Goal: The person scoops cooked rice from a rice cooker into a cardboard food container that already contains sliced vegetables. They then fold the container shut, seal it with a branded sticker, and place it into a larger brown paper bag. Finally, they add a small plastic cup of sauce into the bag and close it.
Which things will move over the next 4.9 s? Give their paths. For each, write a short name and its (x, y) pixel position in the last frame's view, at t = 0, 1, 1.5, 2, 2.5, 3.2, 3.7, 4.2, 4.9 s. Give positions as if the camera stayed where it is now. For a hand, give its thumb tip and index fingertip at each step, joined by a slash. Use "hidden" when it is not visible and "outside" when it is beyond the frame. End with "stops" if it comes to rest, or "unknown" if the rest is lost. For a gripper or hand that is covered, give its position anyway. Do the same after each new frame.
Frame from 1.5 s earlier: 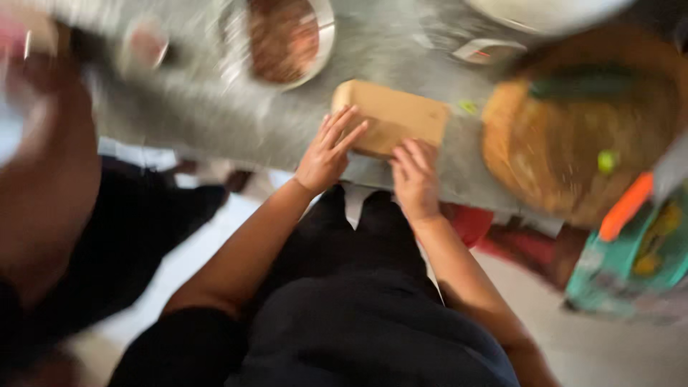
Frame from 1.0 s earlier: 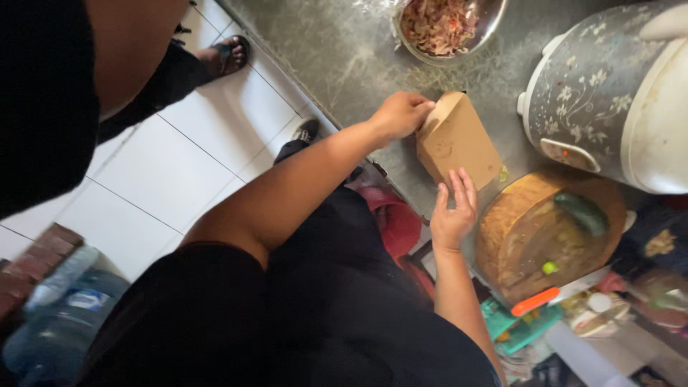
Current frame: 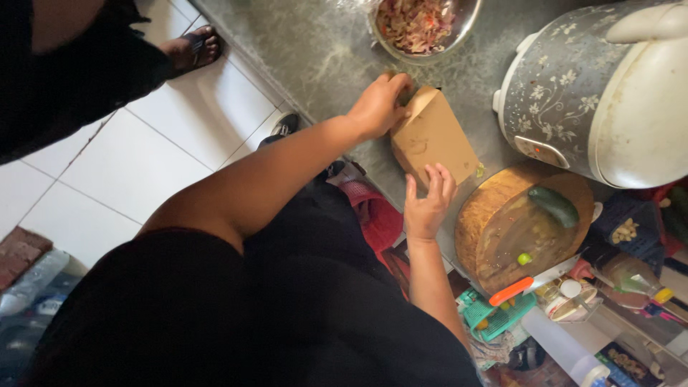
plain brown cardboard food box: (434, 139) (442, 142) (443, 141) (451, 149) (453, 154) (433, 213) outside outside outside
left hand: (407, 111)/(411, 95) (439, 98)/(438, 91) (431, 103)/(439, 86) (419, 142)/(439, 91) (417, 138)/(430, 93) (393, 149)/(403, 123) (404, 350)/(437, 236) outside/(546, 326) (477, 349)/(534, 304)
right hand: (411, 177)/(428, 167) (410, 177)/(429, 167) (411, 179)/(429, 168) (426, 186)/(444, 178) (446, 178)/(478, 179) (438, 226)/(448, 203) (481, 323)/(475, 282) outside/(508, 355) (516, 365)/(510, 319)

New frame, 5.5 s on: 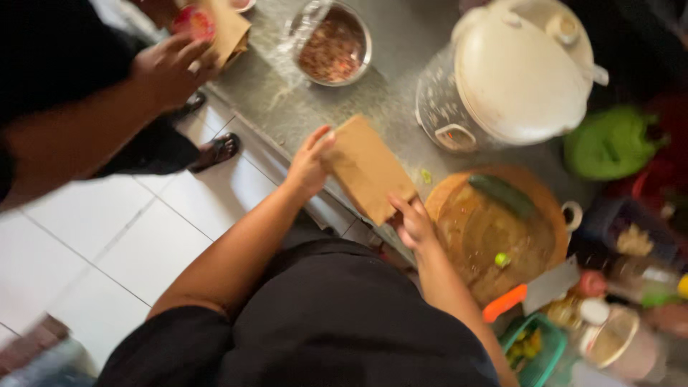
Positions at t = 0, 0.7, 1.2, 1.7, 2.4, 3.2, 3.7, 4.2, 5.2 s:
plain brown cardboard food box: (369, 169) (368, 158) (369, 103) stops
brown cardboard food box with red sticker: (212, 29) (212, 29) (212, 29) (212, 29) (242, 30) (257, 29) (260, 30) (258, 32) (271, 50)
small plastic cup of red sauce: (241, 3) (241, 3) (241, 3) (241, 3) (292, 69) (272, 104) (252, 95) (245, 82) (224, 44)
left hand: (325, 138)/(330, 126) (328, 142)/(330, 123) (271, 120)/(273, 92) (239, 125)/(247, 88) (247, 86)/(252, 60) (272, 43)/(276, 25) (264, 57)/(270, 37) (248, 87)/(259, 63) (258, 57)/(245, 12)
right hand: (394, 197)/(397, 184) (386, 193)/(419, 186) (401, 338)/(405, 331) (341, 123)/(343, 115) (281, 45)/(294, 45) (263, 86)/(277, 83) (251, 85)/(261, 66) (293, 114)/(297, 81) (308, 75)/(328, 60)

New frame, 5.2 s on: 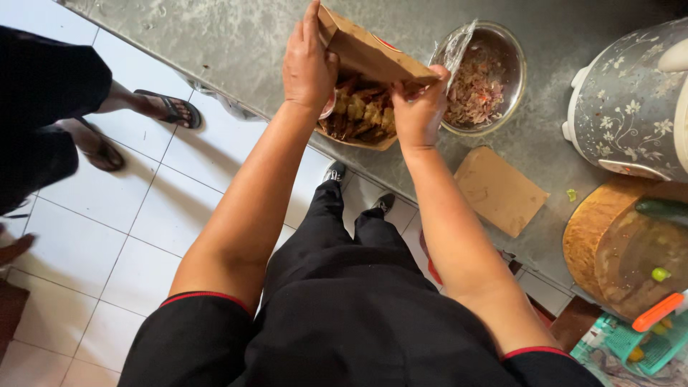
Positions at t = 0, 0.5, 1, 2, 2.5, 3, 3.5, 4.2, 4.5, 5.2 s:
brown cardboard food box with red sticker: (368, 84) (351, 88) (340, 82) (370, 85) (363, 82) (348, 87) (351, 83) (357, 80) (354, 81) (347, 81)
left hand: (327, 56)/outside (298, 66)/(317, 54) (286, 84)/(311, 73) (286, 77)/(308, 63) (288, 75)/(310, 62) (281, 76)/(300, 65) (276, 82)/(299, 62) (277, 83)/(301, 66) (279, 82)/(301, 66) (286, 92)/(297, 67)
right hand: (396, 83)/(428, 68) (419, 118)/(411, 97) (416, 125)/(399, 107) (404, 117)/(405, 94) (404, 130)/(405, 102) (396, 123)/(399, 105) (401, 123)/(400, 119) (391, 114)/(387, 115) (398, 112)/(397, 112) (395, 115)/(404, 108)

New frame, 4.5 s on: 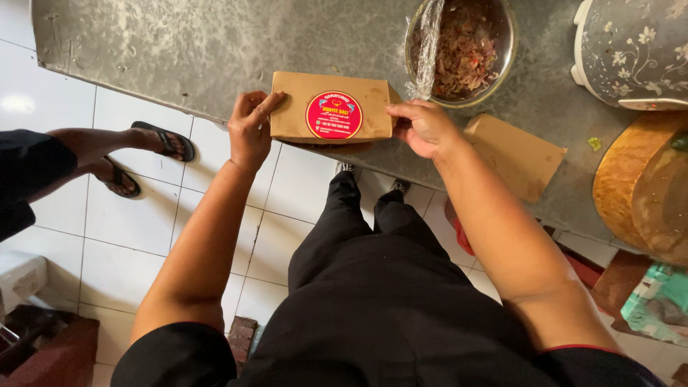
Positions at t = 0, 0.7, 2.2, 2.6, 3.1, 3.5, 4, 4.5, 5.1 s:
brown cardboard food box with red sticker: (331, 109) (335, 105) (326, 102) (330, 102) (325, 99) (324, 97) (325, 96) (332, 95) (330, 91)
left hand: (264, 112)/(280, 92) (274, 117)/(278, 91) (273, 113)/(271, 118) (282, 121)/(276, 125) (274, 110)/(270, 119) (267, 107)/(267, 115) (274, 110)/(251, 76) (280, 76)/(274, 63) (317, 142)/(320, 99)
right hand: (394, 107)/(394, 107) (391, 112)/(401, 100) (387, 124)/(376, 120) (389, 124)/(376, 118) (383, 124)/(368, 121) (380, 126)/(368, 123) (380, 127)/(371, 122) (379, 124)/(371, 122) (384, 121)/(383, 117)

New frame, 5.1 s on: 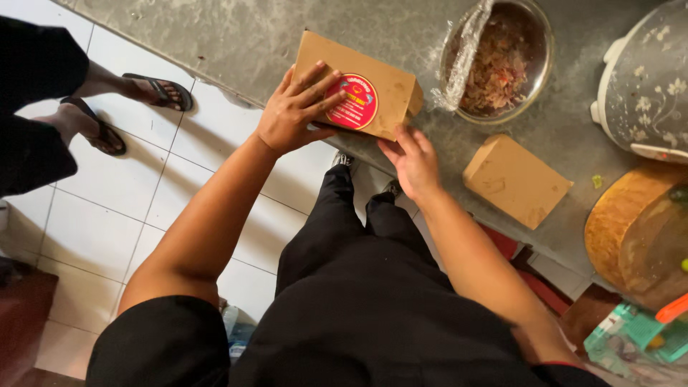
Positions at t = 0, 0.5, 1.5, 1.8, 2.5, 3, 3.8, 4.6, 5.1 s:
brown cardboard food box with red sticker: (357, 86) (365, 85) (367, 84) (363, 82) (361, 78) (365, 73) (364, 77) (354, 85) (351, 87)
left hand: (332, 135)/(347, 92) (356, 137)/(366, 92) (350, 107)/(358, 92) (354, 122)/(354, 99) (377, 130)/(363, 99) (388, 133)/(383, 95) (384, 137)/(379, 102) (377, 139)/(377, 98) (391, 144)/(389, 99)
right hand: (404, 128)/(402, 123) (384, 138)/(370, 118) (403, 142)/(385, 124) (406, 136)/(390, 123) (430, 122)/(454, 102) (451, 102)/(450, 101) (438, 110)/(449, 119) (427, 122)/(425, 112) (413, 125)/(406, 118)

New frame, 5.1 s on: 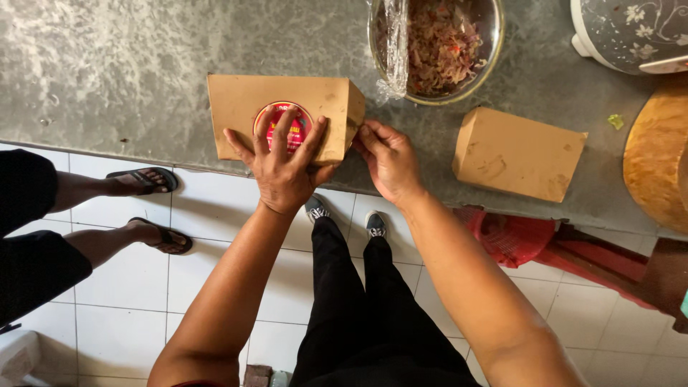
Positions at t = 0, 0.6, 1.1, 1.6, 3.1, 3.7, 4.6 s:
brown cardboard food box with red sticker: (284, 119) (289, 117) (282, 111) (296, 97) (283, 89) (272, 90) (280, 103)
left hand: (345, 160)/(324, 117) (342, 160)/(328, 119) (341, 148)/(312, 109) (290, 5)/(289, 18) (334, 139)/(337, 125) (335, 140)/(342, 128) (227, 113)/(192, 87)
right hand: (365, 130)/(355, 126) (373, 121)/(367, 119) (370, 133)/(369, 115) (364, 129)/(363, 125) (354, 129)/(356, 125) (341, 132)/(348, 129) (340, 134)/(352, 134)

